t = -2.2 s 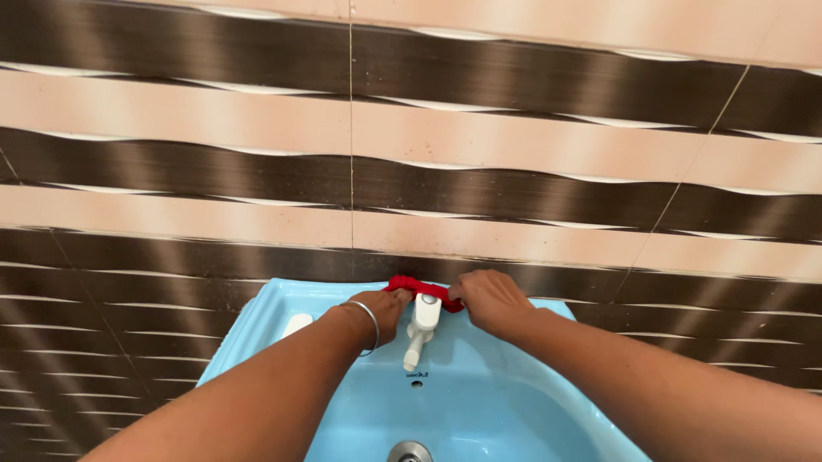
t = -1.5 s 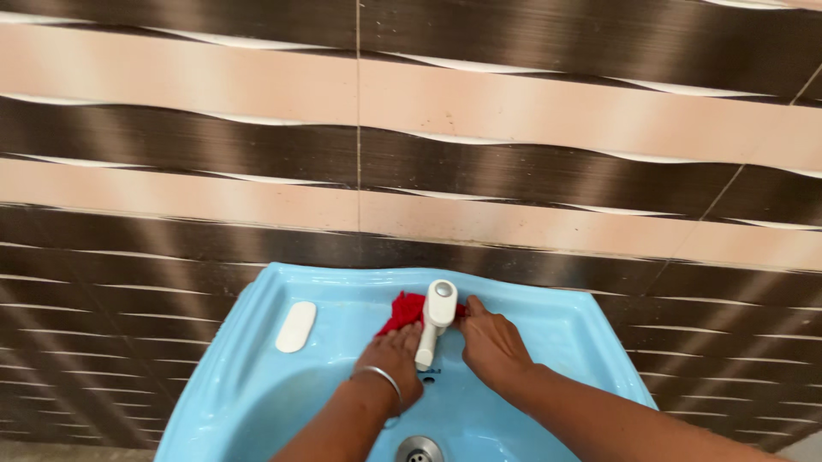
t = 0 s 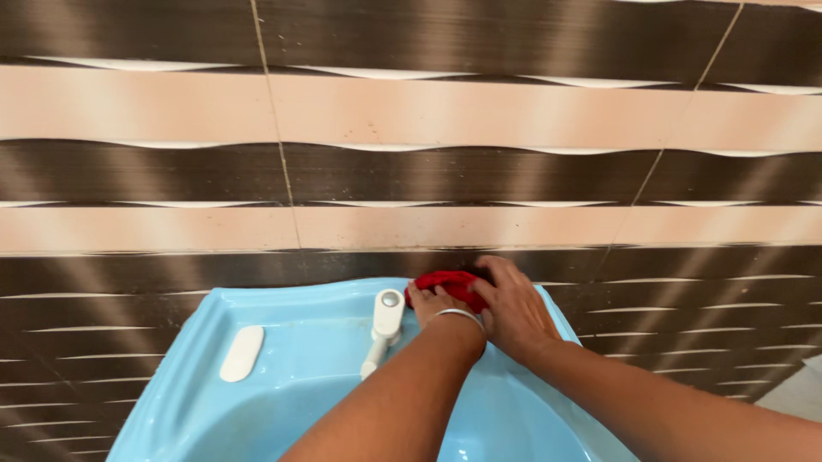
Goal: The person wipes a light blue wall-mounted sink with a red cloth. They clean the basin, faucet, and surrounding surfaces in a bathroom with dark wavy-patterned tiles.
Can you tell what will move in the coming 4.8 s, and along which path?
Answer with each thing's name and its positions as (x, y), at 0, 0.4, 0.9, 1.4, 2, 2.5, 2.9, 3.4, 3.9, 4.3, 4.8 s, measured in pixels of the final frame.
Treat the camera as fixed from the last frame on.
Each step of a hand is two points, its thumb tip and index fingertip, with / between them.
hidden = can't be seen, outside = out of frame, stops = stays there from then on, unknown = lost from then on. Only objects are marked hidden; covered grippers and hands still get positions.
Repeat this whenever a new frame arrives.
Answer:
red cloth: (448, 286) (447, 287) (482, 330) (491, 337) (487, 318) (494, 354) (531, 356) (526, 325) (519, 304) (517, 304) (526, 304)
left hand: (474, 322)/(455, 297) (455, 332)/(442, 296) (473, 361)/(449, 322) (498, 367)/(467, 335) (508, 337)/(471, 313) (514, 382)/(494, 353) (546, 372)/(535, 349) (564, 335)/(528, 322) (550, 318)/(518, 304) (544, 321)/(513, 304) (552, 326)/(518, 312)
right hand: (486, 313)/(467, 284) (451, 329)/(444, 287) (478, 365)/(475, 326) (495, 390)/(495, 335) (508, 362)/(493, 317) (535, 376)/(531, 375) (569, 381)/(560, 373) (566, 349)/(573, 310) (544, 294)/(549, 300) (537, 286)/(555, 312) (557, 302)/(573, 335)

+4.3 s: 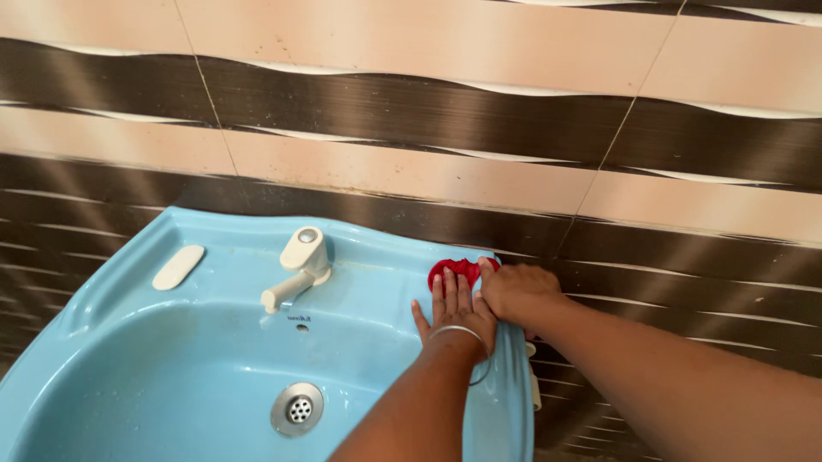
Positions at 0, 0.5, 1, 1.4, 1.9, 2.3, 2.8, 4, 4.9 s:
red cloth: (457, 272) (463, 273) (487, 369) outside (526, 452) (542, 425) (399, 388) (495, 297) (471, 269)
left hand: (478, 294)/(458, 272) (482, 301)/(458, 280) (512, 449)/(468, 377) outside (564, 398)/(558, 404) (523, 324)/(528, 375) (484, 392)/(433, 370) (508, 307)/(471, 300) (481, 301)/(466, 278)
right hand: (483, 256)/(505, 289) (497, 276)/(515, 316) (514, 419)/(546, 427) outside (590, 420)/(559, 381) (591, 335)/(581, 386) outside/(613, 424) (510, 309)/(510, 299) (455, 262)/(476, 278)

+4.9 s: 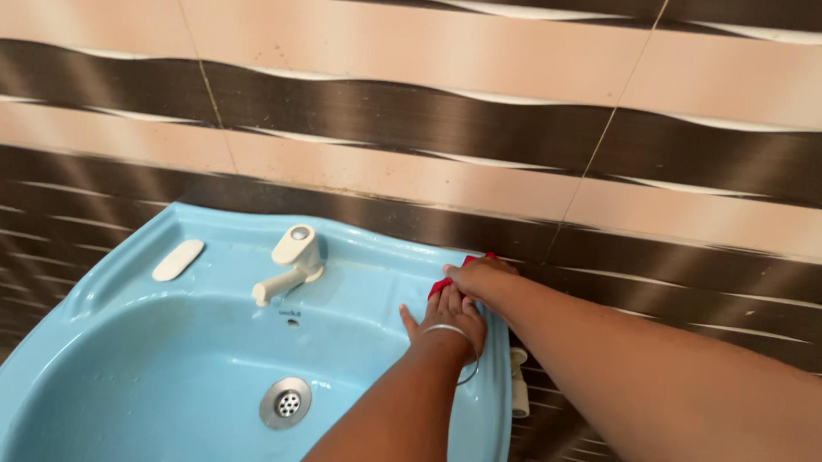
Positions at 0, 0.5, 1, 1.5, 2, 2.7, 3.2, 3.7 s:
red cloth: (460, 272) (474, 282) (477, 333) (475, 403) (476, 432) outside outside outside
left hand: (465, 302)/(453, 280) (478, 333)/(451, 297) (484, 449)/(455, 357) outside/(461, 415) outside/(448, 441) outside outside outside
right hand: (445, 266)/(466, 282) (452, 284)/(500, 283) (456, 334)/(508, 337) (465, 393)/(509, 400) (463, 434)/(489, 442) outside outside outside/(439, 459)

